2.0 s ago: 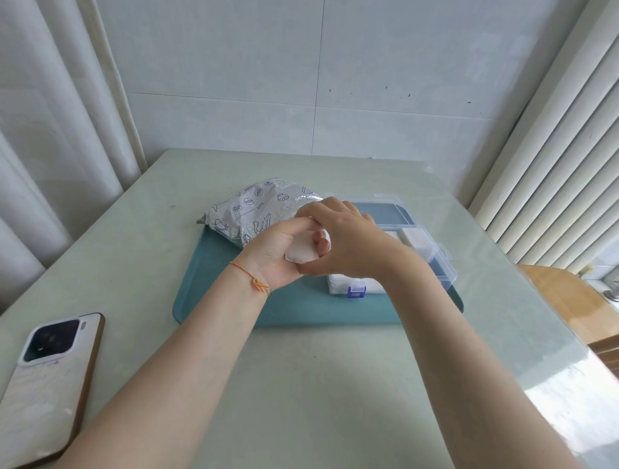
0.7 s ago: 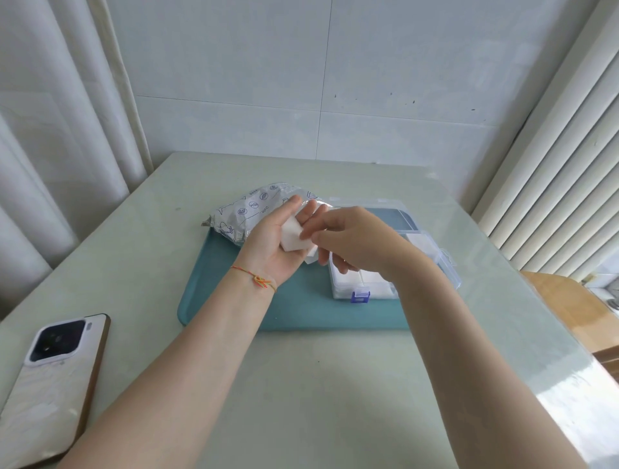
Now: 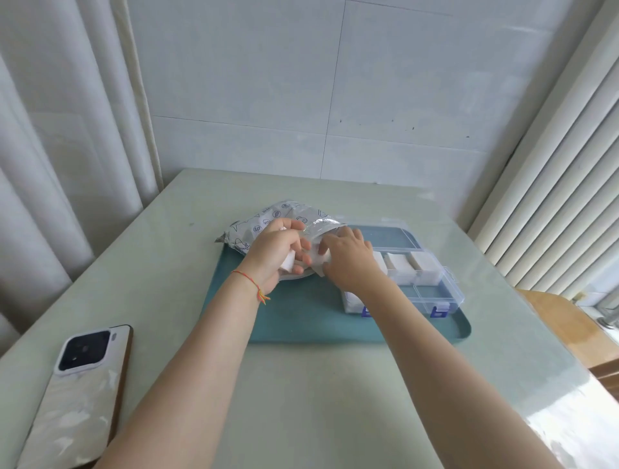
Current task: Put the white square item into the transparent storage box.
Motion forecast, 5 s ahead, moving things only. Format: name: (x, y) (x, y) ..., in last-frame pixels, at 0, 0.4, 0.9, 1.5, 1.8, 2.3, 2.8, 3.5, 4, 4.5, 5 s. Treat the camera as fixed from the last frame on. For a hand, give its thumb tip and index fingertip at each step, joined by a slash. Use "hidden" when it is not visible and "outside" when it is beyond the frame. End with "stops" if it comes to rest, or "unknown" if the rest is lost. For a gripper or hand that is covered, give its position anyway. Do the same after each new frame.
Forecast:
stack of white square pads: (287, 257) (290, 248) (300, 233) (316, 227) (315, 229) (318, 228) (330, 217) (295, 232) (300, 228) (301, 226) (326, 246)
left hand: (292, 249)/(302, 230) (290, 241)/(297, 234) (297, 226)/(300, 221) (301, 240)/(311, 232) (302, 238)/(317, 229) (309, 229)/(317, 228) (330, 223)/(336, 223) (289, 236)/(293, 229) (293, 233)/(299, 227) (292, 232)/(298, 225) (314, 248)/(330, 241)
right hand: (324, 258)/(324, 245) (328, 251)/(337, 234) (339, 244)/(337, 242) (328, 233)/(333, 232) (324, 231)/(332, 239) (327, 229)/(335, 235) (320, 231)/(328, 233) (329, 254)/(322, 249) (337, 238)/(337, 238) (333, 238)/(330, 241) (342, 234)/(339, 235)

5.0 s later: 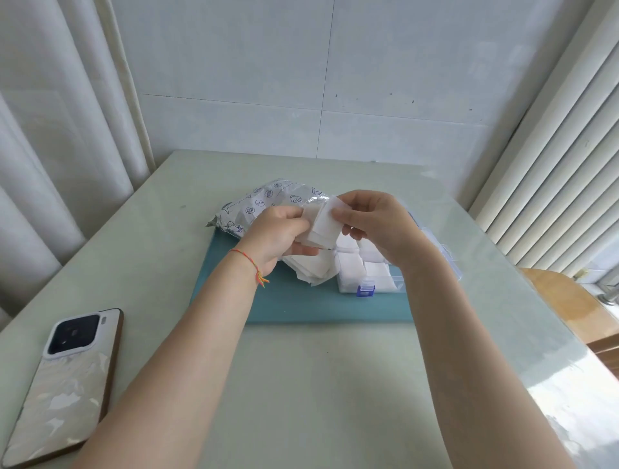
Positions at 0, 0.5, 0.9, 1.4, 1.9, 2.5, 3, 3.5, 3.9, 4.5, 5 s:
stack of white square pads: (318, 224) (321, 225) (317, 228) (317, 225) (300, 205) (342, 213) (385, 257) (379, 272) stops
left hand: (307, 227)/(323, 220) (321, 226)/(327, 222) (317, 225)/(323, 222) (314, 225)/(322, 218) (297, 212)/(313, 204) (337, 214)/(352, 204) (358, 250)/(366, 256) (354, 249)/(366, 259) (348, 234)/(358, 235) (287, 243)/(289, 232) (280, 216)/(281, 231)
right hand: (335, 212)/(332, 213) (323, 215)/(325, 197) (308, 249)/(311, 205) (302, 247)/(315, 199) (289, 222)/(311, 185) (348, 205)/(349, 215) (397, 255)/(392, 250) (393, 262)/(383, 264) (389, 251)/(381, 253) (299, 280)/(315, 254) (335, 223)/(344, 235)

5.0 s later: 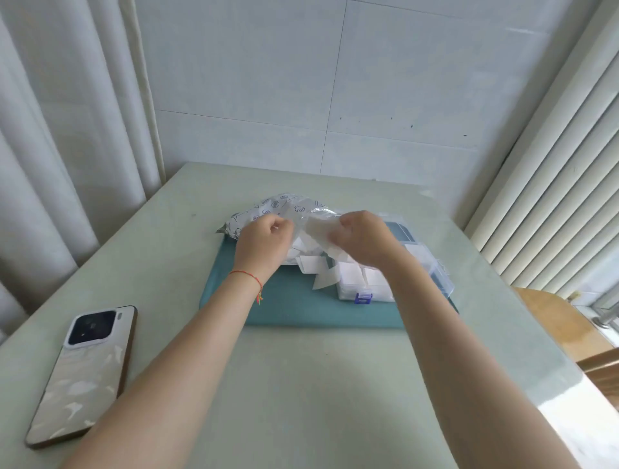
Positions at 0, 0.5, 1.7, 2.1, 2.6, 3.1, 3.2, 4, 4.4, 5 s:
stack of white square pads: (324, 235) (349, 219) (344, 225) (341, 228) (335, 233) (326, 229) (325, 230) (338, 240) (331, 246) (336, 238)
left hand: (286, 226)/(287, 240) (337, 219)/(339, 225) (335, 229)/(343, 223) (331, 223)/(335, 224) (328, 227)/(330, 226) (318, 226)/(324, 229) (315, 226)/(319, 227) (333, 232)/(337, 233) (329, 227)/(337, 232) (329, 230)/(342, 229)
right hand: (337, 234)/(345, 245) (349, 223)/(347, 224) (357, 218)/(353, 227) (350, 224)/(350, 228) (343, 225)/(357, 231) (358, 220)/(369, 217) (359, 219)/(364, 219) (343, 222)/(349, 228) (339, 242)/(339, 237) (344, 232)/(352, 235)

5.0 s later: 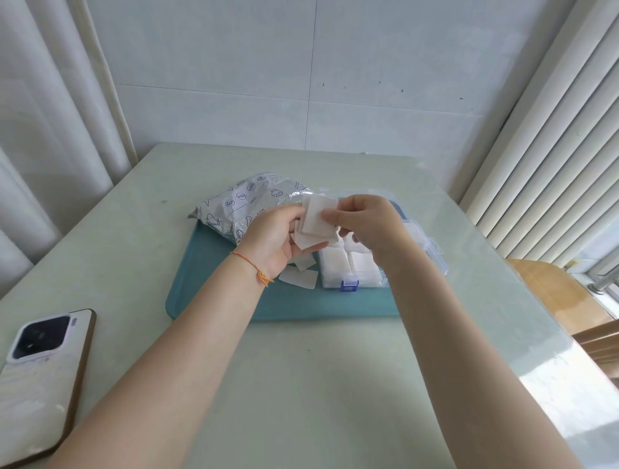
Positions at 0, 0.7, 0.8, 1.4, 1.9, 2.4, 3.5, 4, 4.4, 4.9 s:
stack of white square pads: (316, 221) (315, 218) (314, 218) (317, 211) (321, 208) (317, 214) (308, 239) (323, 212) (324, 225) (302, 242)
left hand: (308, 213)/(324, 211) (313, 217)/(327, 211) (311, 217)/(326, 210) (313, 212)/(328, 204) (313, 213)/(327, 203) (311, 213)/(325, 206) (295, 210)/(306, 214) (301, 214)/(311, 215) (316, 209)/(318, 212) (323, 222)/(329, 219)
right hand: (324, 215)/(334, 217) (319, 211)/(328, 206) (319, 210)/(328, 208) (318, 208)/(328, 206) (319, 207)/(330, 200) (321, 215)/(329, 201) (309, 241)/(307, 224) (335, 204)/(340, 206) (321, 204)/(335, 199) (289, 268)/(296, 217)

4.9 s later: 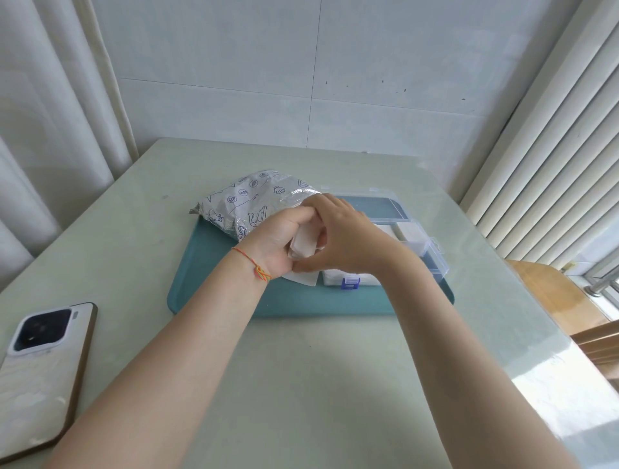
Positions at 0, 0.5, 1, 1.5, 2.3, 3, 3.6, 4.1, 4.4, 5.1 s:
stack of white square pads: (305, 239) (303, 238) (298, 238) (300, 240) (304, 224) (308, 211) (357, 208) (390, 236) (375, 258) (367, 261)
left hand: (326, 219)/(333, 216) (328, 216)/(334, 210) (322, 214)/(321, 213) (324, 225)/(322, 212) (338, 237)/(340, 221) (338, 229)/(334, 219) (367, 226)/(377, 222) (363, 223)/(363, 218) (342, 242)/(348, 246) (296, 215)/(302, 213)
right hand: (292, 265)/(299, 214) (293, 260)/(289, 179) (291, 260)/(288, 176) (288, 258)/(290, 176) (303, 210)/(305, 204) (304, 244)/(307, 198) (347, 235)/(347, 192) (393, 230)/(389, 234) (381, 250)/(383, 242) (324, 233)/(321, 237)

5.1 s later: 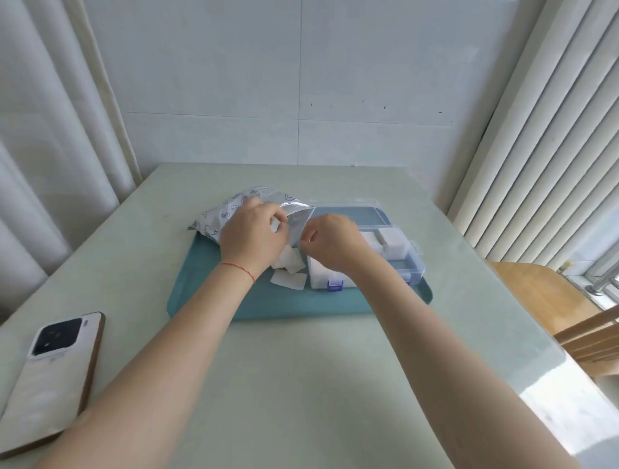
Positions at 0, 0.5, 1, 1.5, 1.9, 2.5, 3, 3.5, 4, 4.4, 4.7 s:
thin stack of white square pads: hidden hidden hidden (296, 226) (303, 228) (300, 242) (276, 221) (273, 225) (288, 231) (245, 215) hidden
single white square pad: (289, 279) (289, 279) (289, 279) (289, 279) (289, 279) (289, 279) (294, 276) (304, 225) (289, 231) (246, 215) hidden
patterned silver foil bag: (249, 217) (251, 218) (243, 219) (228, 214) stops
left hand: (282, 225)/(287, 223) (254, 246)/(251, 245) (254, 244)/(254, 247) (293, 236)/(293, 233) (287, 246)/(291, 243) (289, 248)/(299, 255) (267, 223)/(263, 238) (261, 235)/(274, 227) (284, 226)/(295, 229) (239, 216)/(245, 220) (253, 226)/(249, 242)
right hand: (309, 240)/(307, 244) (272, 262)/(283, 247) (295, 246)/(288, 243) (301, 213)/(307, 214) (313, 211)/(315, 214) (301, 228)/(304, 228) (279, 275)/(296, 268) (305, 215)/(303, 220) (290, 219)/(301, 227) (295, 233)/(282, 235) (293, 235)/(274, 208)

